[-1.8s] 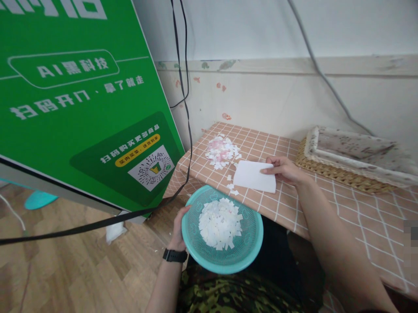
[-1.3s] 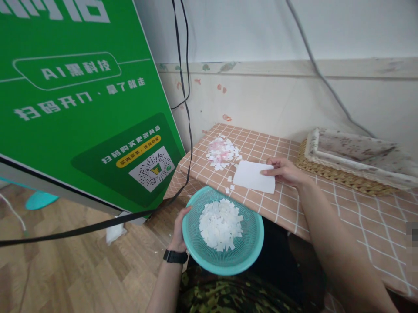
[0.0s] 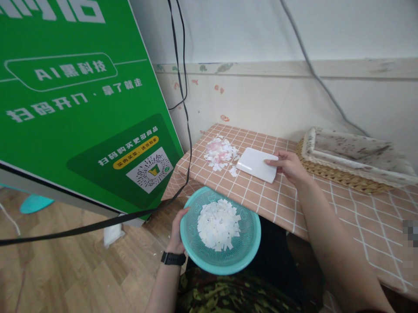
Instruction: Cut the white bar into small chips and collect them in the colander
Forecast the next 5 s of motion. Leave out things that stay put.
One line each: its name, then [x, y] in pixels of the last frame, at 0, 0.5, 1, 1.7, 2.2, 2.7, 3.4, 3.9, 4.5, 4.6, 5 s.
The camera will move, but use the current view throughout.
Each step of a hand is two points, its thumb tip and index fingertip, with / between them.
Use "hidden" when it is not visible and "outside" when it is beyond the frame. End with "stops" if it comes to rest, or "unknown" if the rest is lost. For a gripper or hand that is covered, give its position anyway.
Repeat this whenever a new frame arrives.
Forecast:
white plastic scraper: [257, 164] [253, 169] [256, 171] [257, 170] [253, 163] [258, 173] [252, 178] [253, 172] [244, 181] [242, 183] [252, 172]
right hand: [265, 163]/[274, 161] [263, 166]/[270, 164] [264, 166]/[271, 163] [266, 165]/[273, 163] [261, 162]/[270, 162] [268, 168]/[276, 166] [263, 173]/[267, 171] [263, 172]/[270, 169] [255, 179]/[261, 176] [254, 179]/[261, 175] [262, 169]/[270, 167]

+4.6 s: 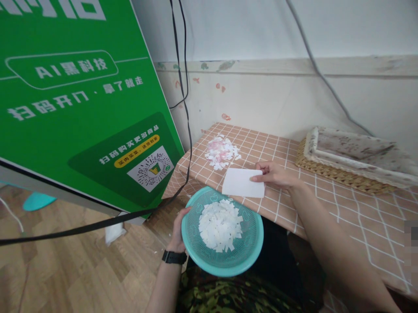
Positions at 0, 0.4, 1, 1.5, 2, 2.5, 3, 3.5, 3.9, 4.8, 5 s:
teal plastic colander: [223, 231] [222, 231] [223, 231] [222, 231] [222, 231] [222, 231] [222, 231] [220, 230] [220, 230] [237, 246] [236, 243]
white plastic scraper: [244, 183] [254, 171] [250, 176] [247, 180] [253, 169] [252, 172] [250, 181] [248, 174] [244, 173] [255, 159] [262, 157]
left hand: [192, 209]/[196, 210] [192, 208]/[197, 209] [192, 208]/[196, 210] [192, 209]/[196, 210] [192, 209]/[195, 210] [192, 209]/[196, 210] [192, 209]/[196, 209] [190, 208]/[195, 209] [190, 208]/[194, 209] [207, 217]/[211, 220] [207, 216]/[212, 218]
right hand: [256, 178]/[262, 174] [264, 168]/[272, 166] [259, 174]/[266, 171] [258, 177]/[263, 174] [263, 167]/[271, 164] [263, 169]/[271, 167] [259, 179]/[264, 175] [259, 173]/[268, 170] [257, 170]/[263, 168] [260, 160]/[263, 162] [266, 157]/[269, 161]

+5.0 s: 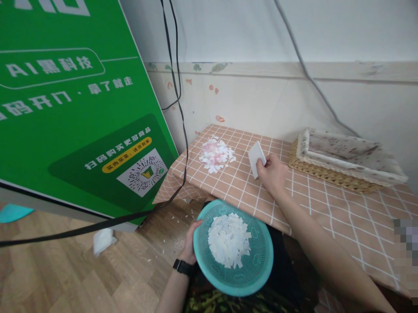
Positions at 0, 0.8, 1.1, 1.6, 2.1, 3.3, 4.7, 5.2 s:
teal plastic colander: [233, 249] [241, 245] [241, 245] [240, 246] [240, 244] [226, 240] [205, 236] [204, 237]
white plastic scraper: [257, 159] [241, 144] [240, 145] [244, 166] [245, 163] [250, 169] [255, 179] [256, 194]
left hand: [203, 222]/[208, 224] [209, 221]/[217, 223] [209, 221]/[217, 223] [210, 221]/[215, 224] [209, 221]/[215, 224] [194, 221]/[200, 221] [174, 217]/[180, 216] [175, 218]/[180, 216]
right hand: [261, 160]/[263, 163] [249, 144]/[252, 143] [246, 145]/[247, 142] [251, 165]/[250, 162] [254, 160]/[251, 158] [257, 164]/[256, 162] [260, 172]/[255, 168] [261, 185]/[253, 181]

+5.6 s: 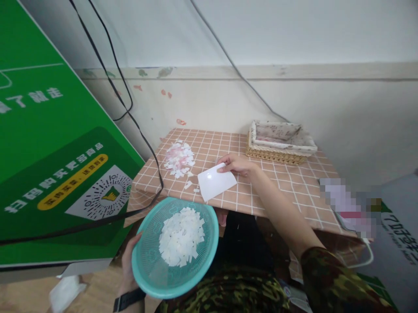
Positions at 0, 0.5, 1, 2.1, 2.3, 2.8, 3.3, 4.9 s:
teal plastic colander: [175, 248] [175, 248] [176, 248] [182, 246] [183, 245] [185, 244] [187, 243] [187, 239]
white plastic scraper: [217, 182] [214, 181] [210, 173] [204, 172] [204, 169] [201, 174] [205, 161] [190, 205]
left hand: [146, 236]/[151, 231] [147, 235]/[153, 227] [148, 235]/[152, 228] [150, 233]/[156, 228] [149, 233]/[156, 227] [148, 232]/[155, 228] [149, 232]/[154, 231] [150, 230]/[158, 226]
right hand: [220, 173]/[216, 171] [218, 173]/[213, 171] [214, 167]/[211, 164] [211, 165]/[209, 163] [210, 166]/[209, 163] [207, 171]/[207, 168] [212, 157]/[211, 153] [205, 206]/[194, 203]

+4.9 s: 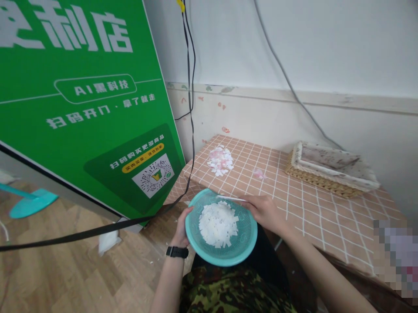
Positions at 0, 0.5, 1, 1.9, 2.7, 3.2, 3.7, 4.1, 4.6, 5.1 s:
teal plastic colander: [221, 228] [221, 233] [225, 238] [232, 236] [230, 233] [228, 234] [228, 234] [231, 236] [229, 233] [228, 233]
white plastic scraper: [233, 199] [399, 197] outside [304, 194] [246, 162] [243, 166] [245, 170] [246, 174] [238, 166] [241, 170]
left hand: [195, 209]/[200, 208] [200, 214]/[204, 212] [203, 216]/[209, 214] stops
right hand: [246, 204]/[237, 199] [399, 207]/[405, 209] outside [314, 201]/[312, 195] [254, 162]/[253, 162] [252, 164]/[251, 165] [255, 170]/[253, 170] [257, 175]/[253, 174] [246, 167]/[244, 167] [251, 168]/[249, 169]

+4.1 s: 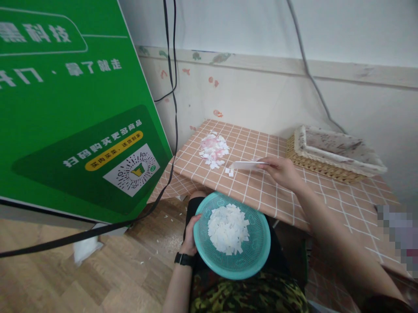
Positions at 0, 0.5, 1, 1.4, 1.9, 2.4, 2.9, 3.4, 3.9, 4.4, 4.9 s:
white plastic scraper: [248, 165] [238, 156] [241, 160] [250, 168] [242, 175] [243, 189] [226, 163] [242, 163] [252, 167] stops
left hand: [201, 216]/[204, 217] [197, 216]/[201, 218] [198, 216]/[202, 216] [197, 213]/[202, 213] [192, 210]/[197, 209] [193, 210]/[198, 209] [192, 211]/[198, 208] [196, 213]/[202, 213] [200, 215]/[204, 216] stops
right hand: [262, 166]/[257, 165] [249, 157]/[246, 157] [255, 158]/[251, 159] [263, 171]/[258, 167] [258, 182]/[251, 176] [257, 194]/[249, 190] [239, 167]/[233, 165] [254, 162]/[251, 161] [262, 165]/[259, 163] [265, 165]/[260, 162] [266, 165]/[261, 163]

